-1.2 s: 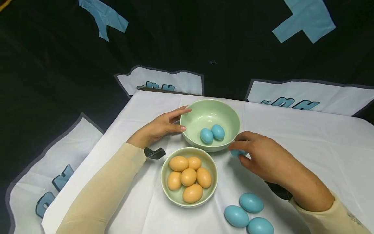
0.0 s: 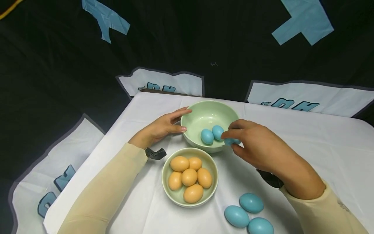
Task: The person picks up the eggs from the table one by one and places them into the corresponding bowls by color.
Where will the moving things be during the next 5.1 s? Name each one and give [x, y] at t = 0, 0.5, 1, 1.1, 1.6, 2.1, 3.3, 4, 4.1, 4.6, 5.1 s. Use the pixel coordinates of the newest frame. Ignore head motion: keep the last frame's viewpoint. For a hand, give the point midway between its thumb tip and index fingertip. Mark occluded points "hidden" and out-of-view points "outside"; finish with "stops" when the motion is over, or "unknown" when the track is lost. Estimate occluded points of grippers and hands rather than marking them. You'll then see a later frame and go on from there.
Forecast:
blue egg: [233, 140] [226, 137] [224, 132] [224, 130] [220, 125] [217, 122] [221, 122] [219, 125] [219, 126] [218, 129] [218, 132]
right hand: [223, 143] [218, 140] [216, 134] [216, 131] [212, 126] [210, 124] [214, 123] [213, 127] [213, 127] [213, 131] [212, 134]

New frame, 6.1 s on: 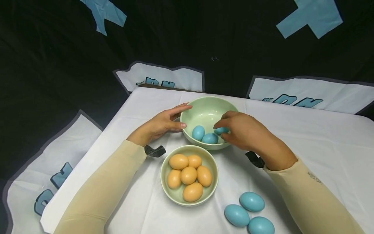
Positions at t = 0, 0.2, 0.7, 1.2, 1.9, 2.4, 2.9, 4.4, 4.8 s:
right hand: [214, 133] [218, 132] [227, 133] [232, 146] [238, 177] [240, 192] [237, 199] [241, 209] [243, 208]

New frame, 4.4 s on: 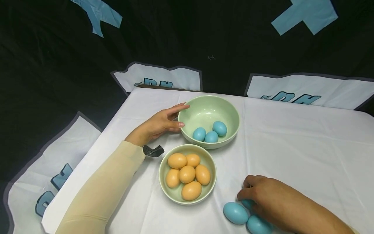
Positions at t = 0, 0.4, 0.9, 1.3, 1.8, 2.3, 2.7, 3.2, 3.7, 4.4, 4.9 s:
blue egg: [250, 201] [250, 201] [251, 196] [250, 190] [246, 176] [244, 166] [239, 156] [235, 147] [229, 142] [226, 134] [224, 125]
right hand: [239, 207] [241, 206] [243, 199] [242, 193] [238, 180] [237, 170] [231, 160] [226, 150] [221, 145] [219, 139] [217, 128]

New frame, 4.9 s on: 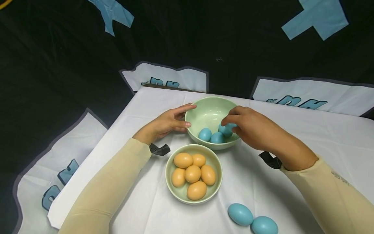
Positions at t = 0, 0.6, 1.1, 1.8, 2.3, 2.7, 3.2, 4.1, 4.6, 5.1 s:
blue egg: [231, 126] [228, 122] [230, 117] [230, 114] [226, 118] [222, 121] [217, 126] [213, 123] stops
right hand: [224, 129] [220, 125] [221, 119] [220, 116] [217, 119] [214, 122] [210, 127] [225, 173] [230, 214] [228, 223]

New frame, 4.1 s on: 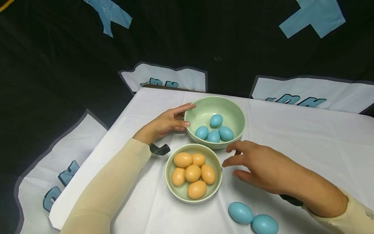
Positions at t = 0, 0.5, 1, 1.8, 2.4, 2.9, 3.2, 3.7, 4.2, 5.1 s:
blue egg: [241, 213] [241, 213] [238, 207] [237, 197] [237, 188] [242, 176] [243, 171] [244, 159] [244, 152] [235, 130]
right hand: [224, 172] [230, 212] [228, 221] [224, 223] [233, 200] [237, 186] [239, 180] [238, 169] [236, 159] [229, 136]

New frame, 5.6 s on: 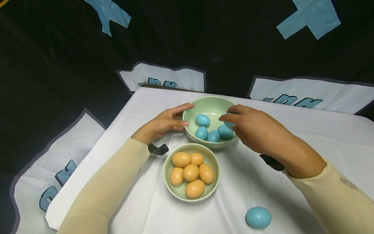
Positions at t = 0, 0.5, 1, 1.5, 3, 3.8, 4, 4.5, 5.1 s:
blue egg: [231, 122] [230, 119] [227, 116] [220, 116] [217, 118] [217, 122] stops
right hand: [223, 126] [222, 123] [218, 118] [212, 118] [209, 119] [210, 122] [209, 122] [208, 123] [222, 140]

